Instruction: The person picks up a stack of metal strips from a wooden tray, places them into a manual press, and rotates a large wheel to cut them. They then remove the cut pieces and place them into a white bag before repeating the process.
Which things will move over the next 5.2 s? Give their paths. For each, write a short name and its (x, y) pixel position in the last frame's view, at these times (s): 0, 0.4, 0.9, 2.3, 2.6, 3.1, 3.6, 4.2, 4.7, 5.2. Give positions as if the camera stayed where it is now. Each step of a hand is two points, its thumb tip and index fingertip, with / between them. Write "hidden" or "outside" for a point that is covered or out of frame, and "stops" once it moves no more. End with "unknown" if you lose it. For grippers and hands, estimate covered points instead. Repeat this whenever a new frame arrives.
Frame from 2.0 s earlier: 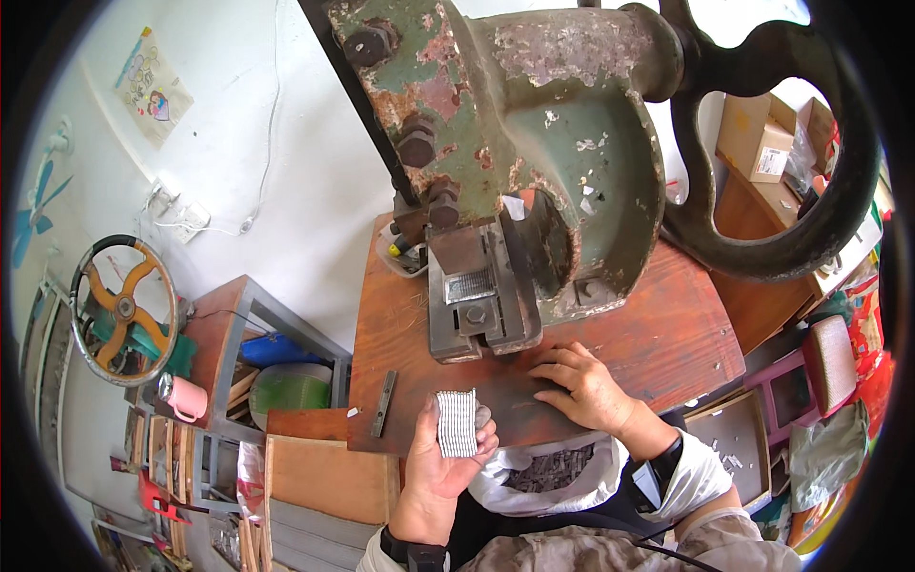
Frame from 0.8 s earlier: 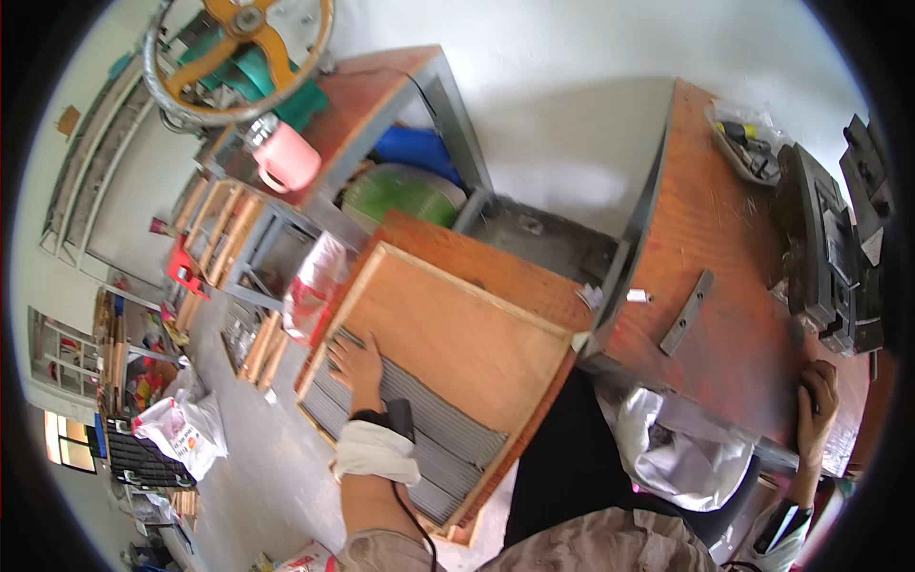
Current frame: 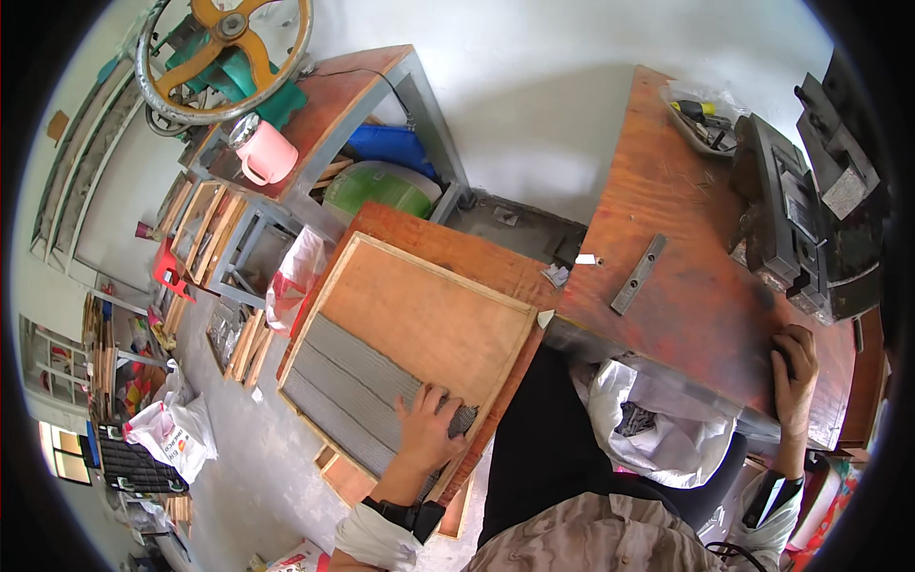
stack of metal strips: hidden hidden hidden (334, 311) (329, 313) (339, 303) (348, 291) (347, 293) (718, 326) (716, 327)
left hand: (459, 436)/(458, 398) (413, 408)/(398, 383) (344, 322)/(315, 323) (340, 318)/(324, 311) (337, 320)/(322, 309) (345, 309)/(333, 294) (353, 306)/(347, 282) (356, 285)/(350, 278) (702, 345)/(714, 305) (691, 359)/(712, 291)
right hand: (779, 357)/(782, 342) (777, 355)/(778, 340) (788, 358)/(787, 343) (792, 361)/(792, 350) (790, 363)/(790, 351) (789, 365)/(790, 354) (787, 366)/(788, 356) (770, 361)/(774, 346) (748, 370)/(763, 340) (710, 352)/(734, 285)

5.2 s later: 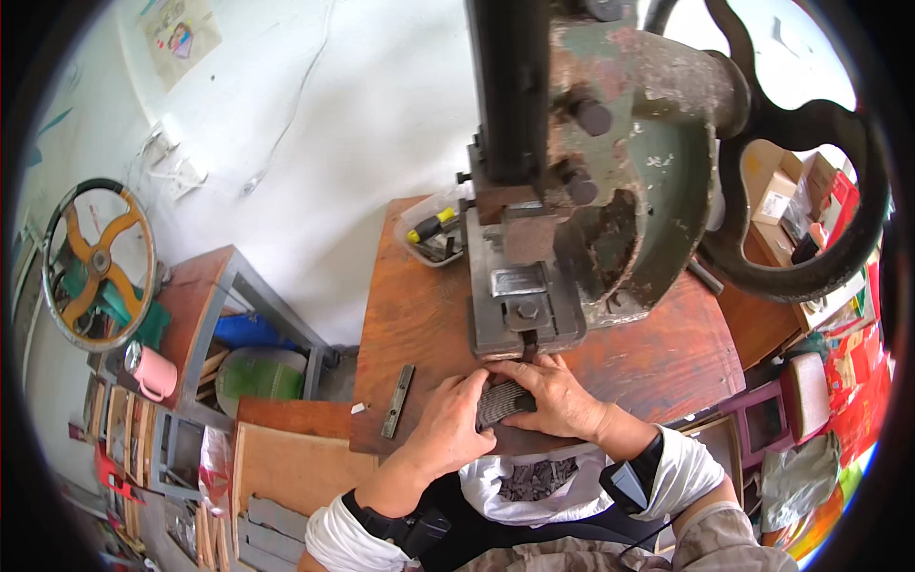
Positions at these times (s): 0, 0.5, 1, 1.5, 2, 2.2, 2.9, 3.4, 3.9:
stack of metal strips: (502, 402) hidden hidden hidden hidden hidden (523, 383) (496, 396) (502, 396)
left hand: (493, 435)/(485, 376) (549, 372)/(524, 334) (553, 338)/(532, 311) (549, 343)/(533, 319) (540, 343)/(525, 317) (540, 356)/(523, 324) (522, 406)/(500, 352) (497, 428)/(463, 371) (501, 423)/(479, 375)
right hand: (511, 420)/(496, 364) (555, 367)/(541, 323) (556, 347)/(550, 306) (570, 341)/(548, 329) (559, 354)/(544, 311) (556, 355)/(538, 313) (532, 425)/(540, 355) (515, 415)/(499, 369) (517, 428)/(511, 366)

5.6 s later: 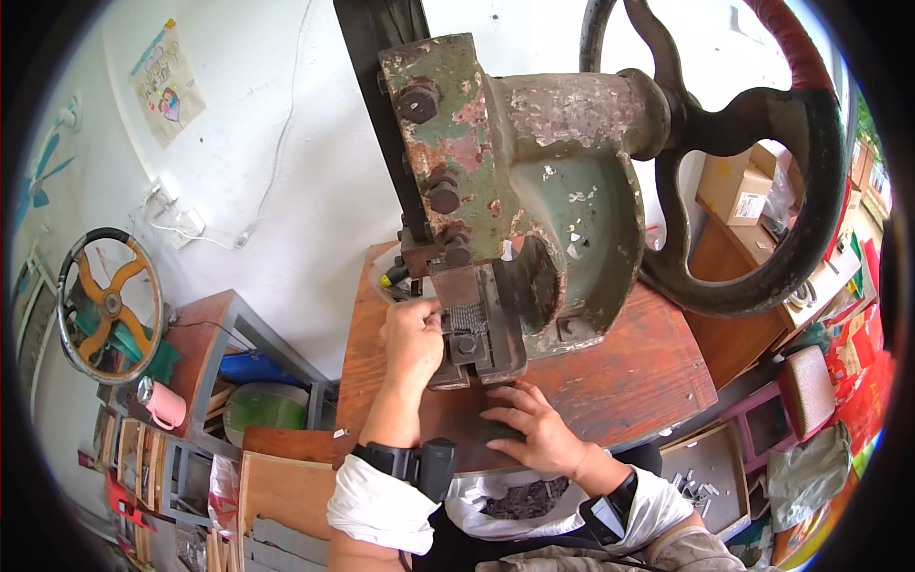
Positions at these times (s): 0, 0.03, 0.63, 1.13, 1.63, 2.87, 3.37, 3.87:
stack of metal strips: (462, 319) (462, 319) (473, 316) (476, 316) (481, 317) (463, 329) (457, 320) (430, 357)
left hand: (441, 313)/(440, 310) (442, 314)/(440, 308) (452, 320)/(451, 299) (453, 319)/(450, 303) (458, 328)/(456, 313) (442, 337)/(439, 316) (468, 322)/(440, 310) (436, 367)/(421, 358)
right hand: (496, 442)/(489, 413) (499, 441)/(492, 413) (478, 333)/(498, 309) (469, 330)/(494, 298) unknown

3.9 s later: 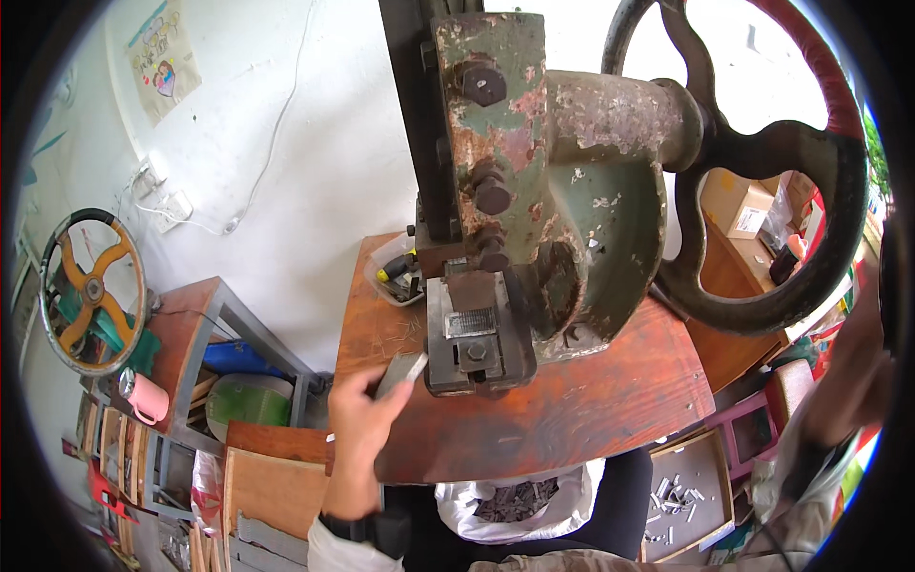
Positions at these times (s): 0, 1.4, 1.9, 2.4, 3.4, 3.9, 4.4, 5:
stack of metal strips: (402, 375) (457, 440) (472, 521) (234, 551) hidden hidden hidden hidden
stack of metal strips: hidden hidden hidden hidden (243, 551) (225, 525) (447, 438) (433, 443)
left hand: (409, 385)/(392, 375) (475, 446)/(446, 427) (467, 502)/(487, 513) (240, 560)/(227, 549) (248, 562)/(235, 543) (236, 529)/(229, 525) (439, 449)/(430, 434) (426, 464)/(419, 429)
right hand: (815, 404)/(833, 352) (496, 446)/(497, 409) (491, 447)/(489, 415) (533, 424)/(529, 403) (574, 396)/(564, 380) (549, 419)/(541, 401) (466, 469)/(451, 418) (451, 456)/(430, 422)

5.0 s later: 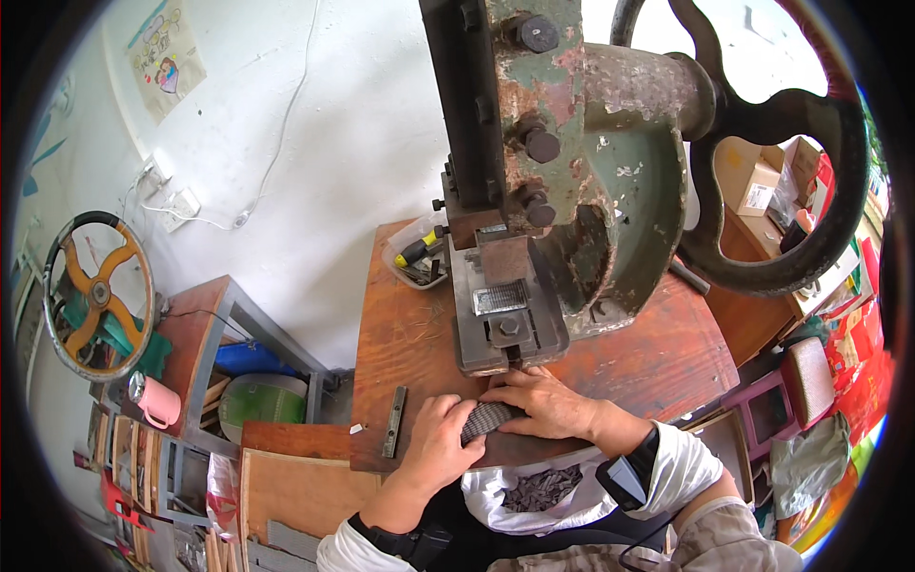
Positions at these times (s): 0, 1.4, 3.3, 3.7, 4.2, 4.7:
stack of metal strips: (488, 418) (494, 301) (512, 299) (512, 302) (504, 302) (512, 300)
left hand: (478, 439)/(473, 402) (479, 303)/(475, 283) (491, 305)/(487, 282) (490, 306)/(477, 284) (483, 313)/(481, 293) (489, 305)/(485, 284)
right hand: (505, 432)/(485, 395) (549, 343)/(551, 325) unknown

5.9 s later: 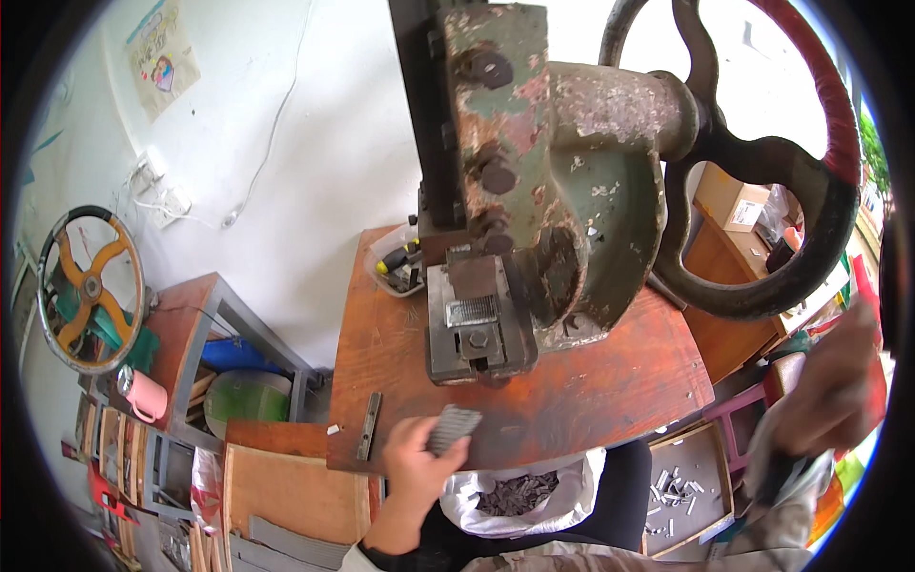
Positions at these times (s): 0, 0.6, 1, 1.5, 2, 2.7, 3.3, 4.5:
stack of metal strips: (452, 428) (471, 433) (484, 428) (474, 437) (481, 429) stops
left hand: (449, 444)/(429, 423) (484, 452)/(445, 405) (500, 443)/(470, 403) (485, 454)/(439, 399) (487, 450)/(453, 403) (488, 453)/(465, 406) stops

